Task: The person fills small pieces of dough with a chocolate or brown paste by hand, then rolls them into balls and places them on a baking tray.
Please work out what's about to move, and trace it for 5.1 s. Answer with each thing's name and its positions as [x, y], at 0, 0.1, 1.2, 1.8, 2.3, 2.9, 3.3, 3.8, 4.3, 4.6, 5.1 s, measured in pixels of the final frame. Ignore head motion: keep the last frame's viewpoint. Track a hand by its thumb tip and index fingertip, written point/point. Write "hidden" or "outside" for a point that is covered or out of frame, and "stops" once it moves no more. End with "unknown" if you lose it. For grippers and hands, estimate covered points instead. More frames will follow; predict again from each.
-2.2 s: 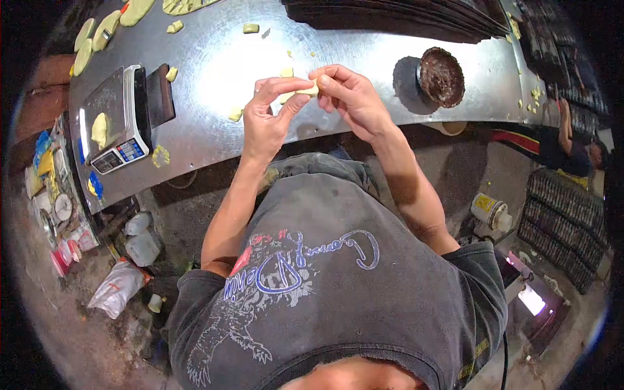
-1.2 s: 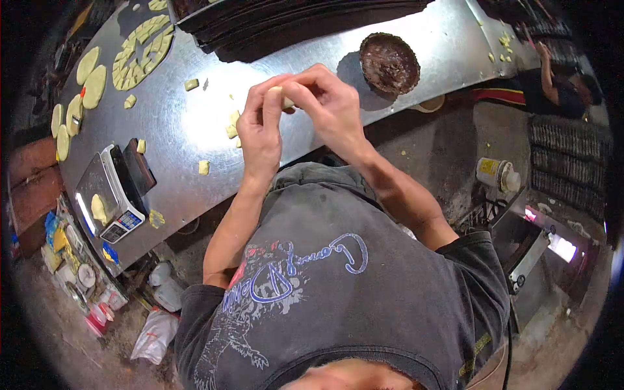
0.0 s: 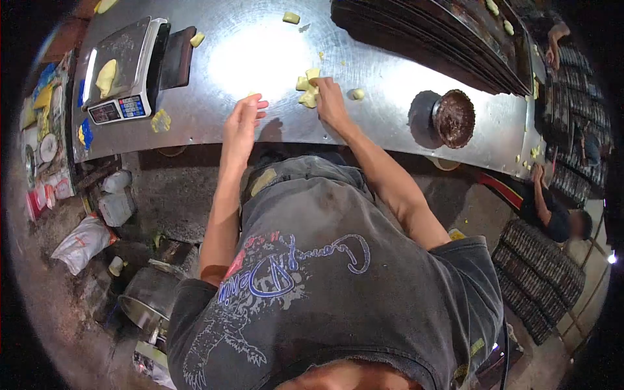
small pale yellow dough piece: [313, 90] [312, 86] [393, 120] [430, 122] [447, 123] [425, 94] [354, 81] [354, 95] [411, 109] [434, 111] [412, 115]
left hand: [253, 99]/[260, 98] [263, 102]/[269, 99] [400, 72]/[407, 79] [479, 161]/[481, 142] [436, 129]/[434, 120] [415, 103]/[409, 90] [353, 83]/[357, 72] [351, 91]/[351, 56] [418, 95]/[415, 107] [444, 114]/[446, 98] [408, 91]/[421, 118]
right hand: [314, 96]/[313, 84] [314, 93]/[312, 82] [399, 131]/[391, 119] [462, 141]/[461, 128] [450, 123]/[450, 122] [443, 109]/[430, 90] [366, 90]/[356, 82] [361, 105]/[357, 83] [408, 122]/[418, 114] [443, 106]/[438, 101] [416, 106]/[415, 106]

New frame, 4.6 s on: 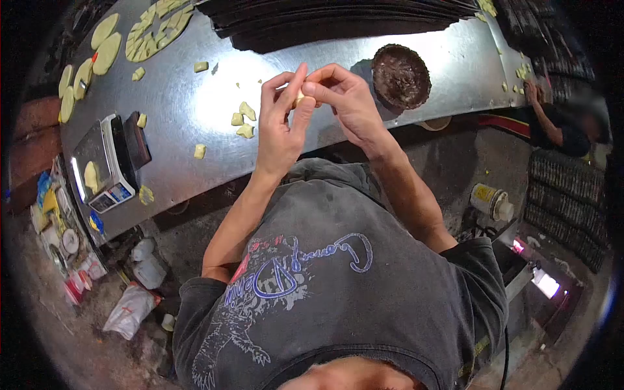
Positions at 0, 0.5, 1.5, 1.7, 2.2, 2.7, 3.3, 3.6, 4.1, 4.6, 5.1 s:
small pale yellow dough piece: [300, 97] [281, 115] [278, 99] [278, 100] stops
small pale yellow dough piece: [248, 110] [248, 110] [248, 110] [248, 111] [239, 153] [312, 111] [379, 82] [369, 78] [242, 118] [198, 125] [235, 125]
left hand: [305, 96]/[308, 75] [245, 103]/[302, 109] [174, 170]/[186, 160] [164, 182]/[176, 170] [177, 144]/[189, 128] [339, 148]/[347, 106] [334, 132]/[328, 120] [318, 103]/[321, 95] [211, 126]/[221, 120] [183, 150]/[180, 129] [216, 124]/[211, 89]
right hand: [308, 85]/[307, 82] [278, 105]/[286, 103] [276, 111]/[273, 92] [252, 113]/[239, 103] [239, 159]/[233, 152] [315, 119]/[309, 105] [383, 82]/[385, 80] [380, 68]/[370, 71] [239, 102]/[233, 109] [192, 143]/[192, 128] [221, 149]/[223, 141]

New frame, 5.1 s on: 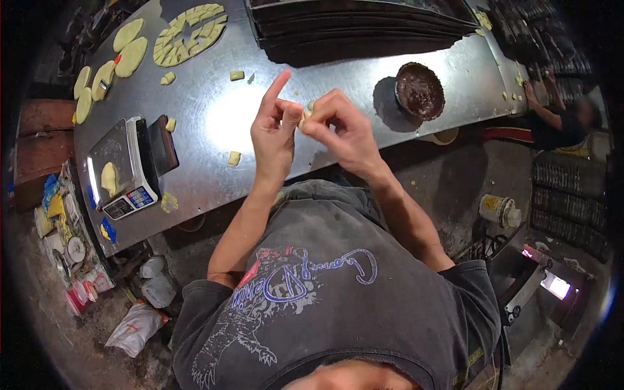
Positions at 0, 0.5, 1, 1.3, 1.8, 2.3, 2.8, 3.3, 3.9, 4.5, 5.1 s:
small pale yellow dough piece: [305, 117] [318, 120] [329, 122] [316, 134] [316, 113] [324, 114] stops
small pale yellow dough piece: [274, 127] [274, 127] [274, 127] [274, 127] [274, 127] [227, 162] [335, 117] [410, 96] [384, 98] [286, 126] [295, 125]
left hand: [304, 106]/[292, 78] [342, 99]/[343, 83] [310, 102]/[344, 111] [295, 120]/[326, 129] [242, 158]/[251, 153] [189, 166]/[202, 151] [341, 143]/[338, 111] [372, 131]/[365, 114] [368, 100]/[369, 97] [253, 120]/[271, 115] [290, 135]/[285, 111]
right hand: [305, 131]/[306, 124] [342, 91]/[343, 92] [333, 102]/[335, 102] [322, 132]/[319, 121] [308, 116]/[310, 104] [225, 161]/[222, 159] [317, 128]/[308, 121] [413, 98]/[411, 96] [397, 85]/[385, 89] [302, 106]/[288, 108] [304, 119]/[299, 123]

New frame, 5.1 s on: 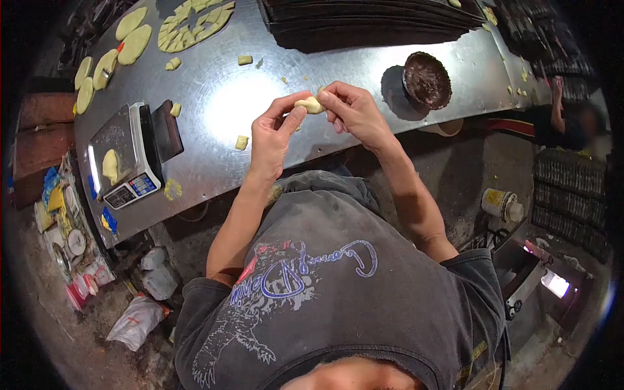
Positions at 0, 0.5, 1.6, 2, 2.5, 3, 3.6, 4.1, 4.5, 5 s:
small pale yellow dough piece: [323, 91] [323, 91] [323, 91] [323, 91] [327, 94] [323, 99] outside outside stops
small pale yellow dough piece: [324, 100] [324, 100] [324, 100] [324, 100] [328, 100] [325, 105] outside outside stops
small pale yellow dough piece: [334, 99] [334, 99] [334, 99] [334, 99] [334, 94] [330, 98] outside outside stops
small pale yellow dough piece: [310, 104] [337, 90] [335, 102] [338, 104] [335, 101] [331, 104] outside outside stops
small pale yellow dough piece: [245, 59] [245, 59] [245, 59] [245, 59] [245, 59] [245, 59] [245, 59] [245, 59] [244, 60] [295, 73]
left hand: [307, 112]/[302, 89] [332, 71]/[337, 71] [302, 87]/[350, 98] [317, 113]/[316, 113] [323, 105]/[328, 87] [326, 109]/[311, 92] [285, 157]/[281, 153] [253, 179]/[251, 173] [214, 193]/[217, 185] [244, 135]/[235, 115]
right hand: [321, 97]/[315, 102] [342, 103]/[347, 92] [337, 87]/[338, 88] [336, 106]/[333, 93] [337, 102]/[330, 85] [327, 110]/[325, 79] outside [289, 16]/[285, 2] [246, 57]/[241, 56] [242, 141]/[238, 131]

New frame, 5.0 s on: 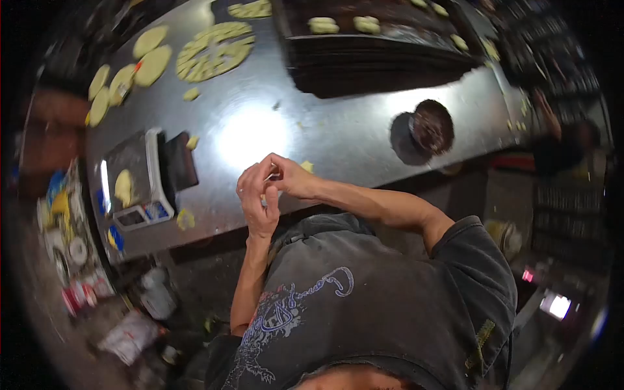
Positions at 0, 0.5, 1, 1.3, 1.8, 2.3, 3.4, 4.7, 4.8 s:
small pale yellow dough piece: [312, 123] [389, 168] [413, 122] [405, 129] [331, 139] [317, 157] [360, 149] [345, 134] [345, 134]
left hand: [270, 187]/[261, 166] [409, 170]/[409, 125] [408, 154]/[404, 146] [411, 141]/[406, 132] [342, 151]/[337, 136] [312, 161]/[316, 165] [357, 146]/[393, 138] [201, 137]/[197, 127] [212, 132]/[206, 121]
right hand: [264, 190]/[261, 179] [407, 152]/[390, 139] [421, 119]/[419, 119] [428, 112]/[412, 112] [352, 148]/[342, 139] [319, 179]/[316, 162] [378, 139]/[382, 133] [311, 182]/[310, 175] [305, 182]/[304, 175]

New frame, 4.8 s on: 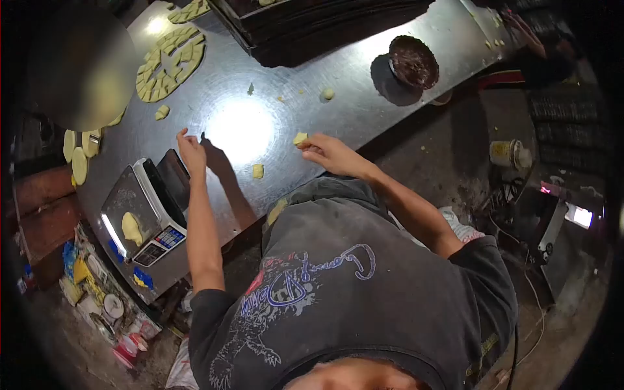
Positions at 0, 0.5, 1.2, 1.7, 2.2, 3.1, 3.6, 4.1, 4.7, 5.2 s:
small pale yellow dough piece: hidden [201, 150] [332, 92] [424, 72] [408, 72] [314, 118] [331, 140] [380, 108] [394, 87] [374, 91]
left hand: [195, 139]/[185, 131] [207, 153]/[204, 148] [414, 132]/[400, 100] [416, 109]/[406, 93] [398, 95]/[392, 90] [309, 131]/[298, 111] [325, 140]/[310, 113] [368, 101]/[372, 97] [380, 73]/[389, 84] [380, 92]/[363, 72]
right hand: [306, 154]/[302, 147] [308, 161]/[301, 151] [383, 118]/[372, 102] [420, 73]/[418, 68] [404, 63]/[400, 64] [328, 124]/[318, 106] [337, 134]/[325, 130] [382, 106]/[382, 104] [396, 95]/[393, 82] [372, 87]/[371, 88]

